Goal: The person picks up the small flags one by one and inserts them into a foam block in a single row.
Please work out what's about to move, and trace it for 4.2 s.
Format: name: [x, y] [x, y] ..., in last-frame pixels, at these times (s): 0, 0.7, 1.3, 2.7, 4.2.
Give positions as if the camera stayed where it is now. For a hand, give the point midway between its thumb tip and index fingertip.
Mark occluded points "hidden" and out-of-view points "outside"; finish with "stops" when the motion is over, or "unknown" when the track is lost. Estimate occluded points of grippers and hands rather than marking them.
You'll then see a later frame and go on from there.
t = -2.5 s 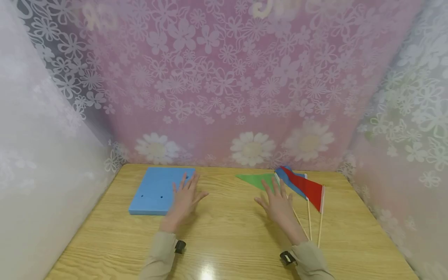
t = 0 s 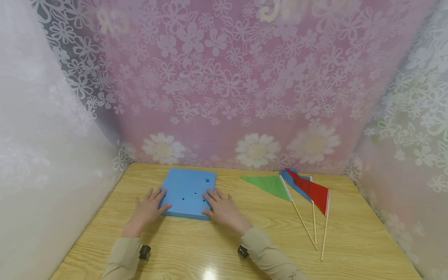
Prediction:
blue foam block: [189, 193] [197, 193] [206, 192] [230, 193] [242, 199]
left hand: [174, 197] [182, 198] [190, 198] [216, 200] [227, 203]
right hand: [207, 202] [218, 201] [228, 201] [255, 203] [266, 209]

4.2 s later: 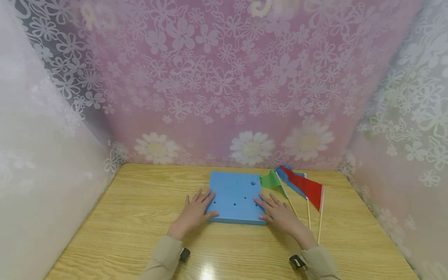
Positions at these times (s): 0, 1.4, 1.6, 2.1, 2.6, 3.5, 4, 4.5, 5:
green flag on a stick: [278, 184] [278, 185] [279, 185] [279, 183] [275, 173] [234, 154] [216, 149] [212, 155] [212, 158]
right hand: [261, 207] [298, 205] [298, 210] [297, 207] [285, 191] [241, 175] [221, 172] [218, 175] [218, 179]

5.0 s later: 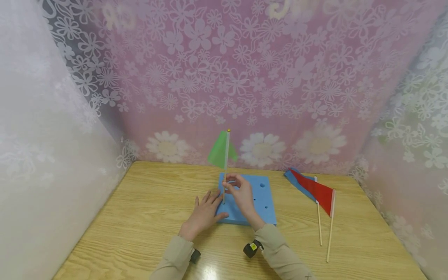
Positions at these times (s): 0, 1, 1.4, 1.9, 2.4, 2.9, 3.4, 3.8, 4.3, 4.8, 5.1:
blue flag on a stick: [309, 194] [309, 194] [309, 194] [309, 194] [309, 194] [309, 194] [314, 197] [308, 195] [299, 196] [296, 194] [296, 185]
right hand: [228, 180] [230, 183] [234, 181] [266, 173] [305, 182] [324, 195] [323, 208] [318, 212] [313, 214] [312, 213] [309, 205]

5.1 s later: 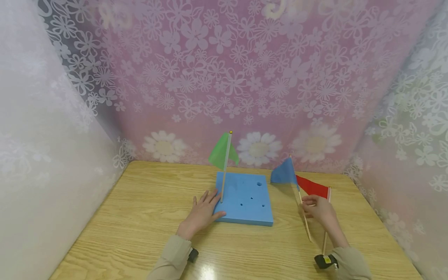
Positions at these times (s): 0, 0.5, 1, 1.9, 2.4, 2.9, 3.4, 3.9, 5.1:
blue flag on a stick: [291, 180] [288, 172] [272, 163] [245, 152] [243, 157] [242, 160] stops
right hand: [306, 203] [294, 192] [276, 184] [249, 174] [247, 178] [246, 181] [246, 183] [246, 184] [260, 181]

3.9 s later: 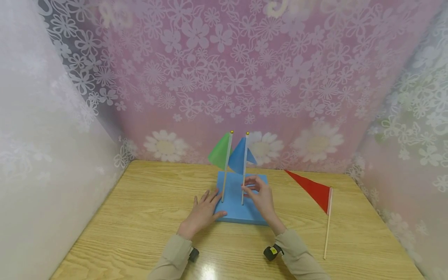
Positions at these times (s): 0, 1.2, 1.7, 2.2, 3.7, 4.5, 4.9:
red flag on a stick: [323, 200] [323, 200] [323, 200] [323, 200] [315, 198] [311, 198] [310, 190]
right hand: [247, 184] [262, 181] [300, 183] [333, 197] [330, 220] [328, 223] [327, 214]

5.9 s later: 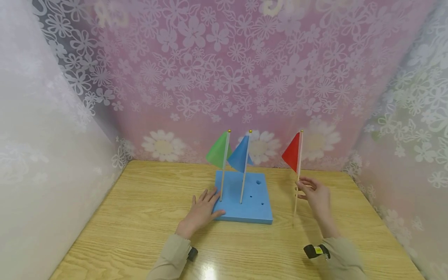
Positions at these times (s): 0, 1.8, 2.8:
red flag on a stick: [295, 163] [266, 159] [264, 159]
right hand: [301, 179] [271, 177] [269, 177]

